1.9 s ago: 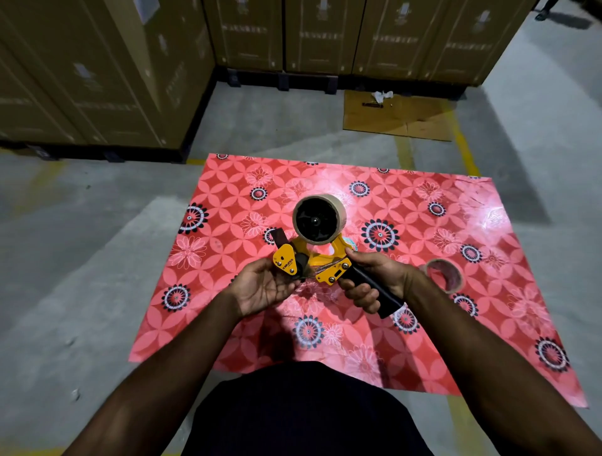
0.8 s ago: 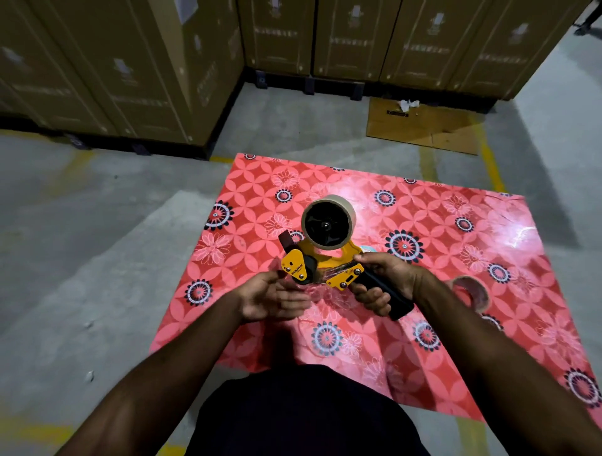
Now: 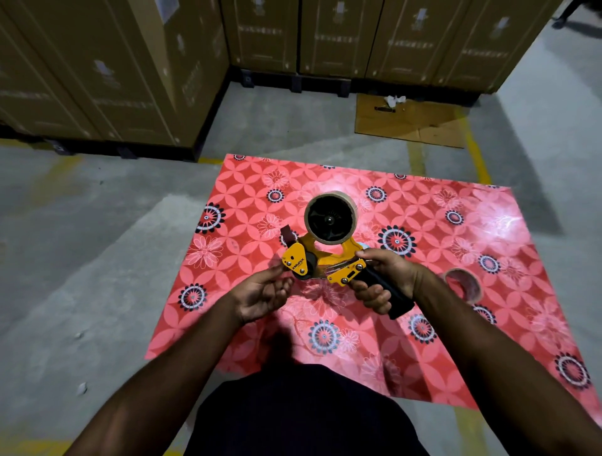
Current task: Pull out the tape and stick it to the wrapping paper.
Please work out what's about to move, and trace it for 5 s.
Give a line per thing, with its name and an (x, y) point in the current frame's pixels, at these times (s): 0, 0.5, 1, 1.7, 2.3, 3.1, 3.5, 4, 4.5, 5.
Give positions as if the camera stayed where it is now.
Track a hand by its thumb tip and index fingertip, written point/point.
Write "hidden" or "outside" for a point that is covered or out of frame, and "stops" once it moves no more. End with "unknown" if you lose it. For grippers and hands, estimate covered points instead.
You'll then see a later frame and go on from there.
yellow and black tape dispenser: (333, 254) (345, 257) (340, 259) (317, 257) (318, 257) (287, 257) (279, 264) (284, 267) (278, 264) (285, 261)
left hand: (291, 267)/(294, 270) (305, 283)/(313, 269) (306, 294)/(313, 289) (267, 278)/(272, 276) (246, 269)/(251, 267) (219, 271)/(212, 267) (219, 275)/(201, 274) (216, 284)/(222, 273) (248, 292)/(243, 267) (263, 306)/(253, 276)
right hand: (352, 259)/(363, 288) (366, 262)/(377, 292) (362, 264)/(374, 293) (336, 265)/(349, 289) (340, 265)/(355, 285) (306, 263)/(325, 277) (295, 271)/(315, 284) (303, 272)/(323, 284) (298, 265)/(320, 278) (304, 266)/(325, 280)

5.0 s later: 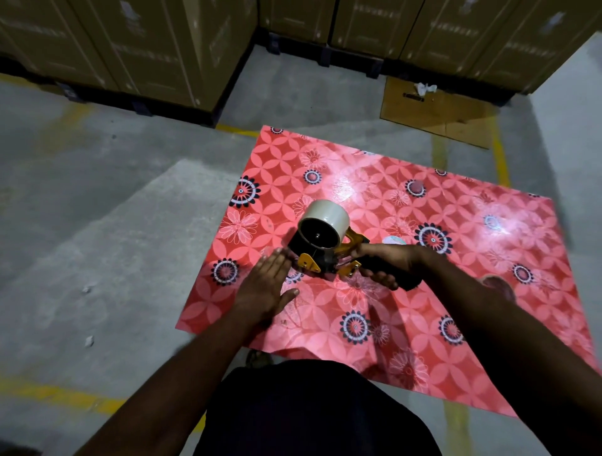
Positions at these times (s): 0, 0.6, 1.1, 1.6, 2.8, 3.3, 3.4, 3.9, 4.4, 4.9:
yellow and black tape dispenser: (330, 248) (349, 256) (367, 265) (382, 271) (397, 285) (393, 285) (390, 284) (383, 279) (477, 295) (463, 279)
left hand: (297, 289)/(287, 258) (303, 287)/(294, 253) (326, 294)/(316, 257) (347, 301)/(332, 264) (350, 304)/(340, 268) (352, 306)/(344, 279) (353, 305)/(344, 278) (352, 308)/(338, 288) (349, 308)/(349, 273) (350, 305)/(354, 270)
right hand: (350, 256)/(370, 273) (371, 262)/(392, 279) (390, 268)/(413, 288) (407, 270)/(432, 293) (417, 292)/(443, 310) (409, 286)/(438, 304) (404, 285)/(435, 302) (390, 281)/(423, 295) (491, 297)/(533, 312) (478, 288)/(488, 314)

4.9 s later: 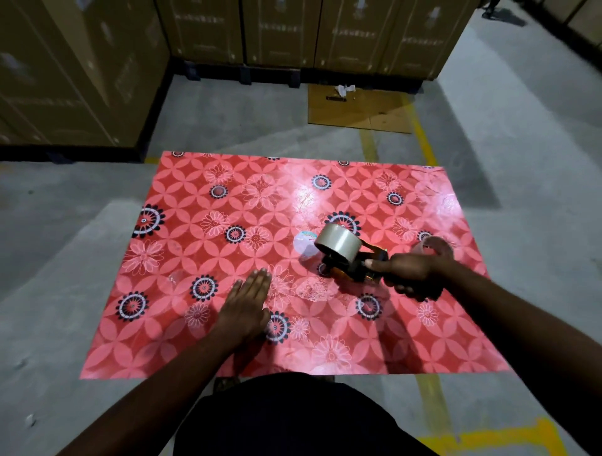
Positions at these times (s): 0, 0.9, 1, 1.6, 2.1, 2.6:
yellow and black tape dispenser: (357, 257) (326, 253) (324, 253) (314, 264) (312, 270) (311, 270)
right hand: (364, 262)/(383, 283) (318, 277)/(342, 286) (316, 278)/(339, 286) (325, 265)/(314, 290) (327, 267)/(302, 293) (405, 259)/(412, 251)

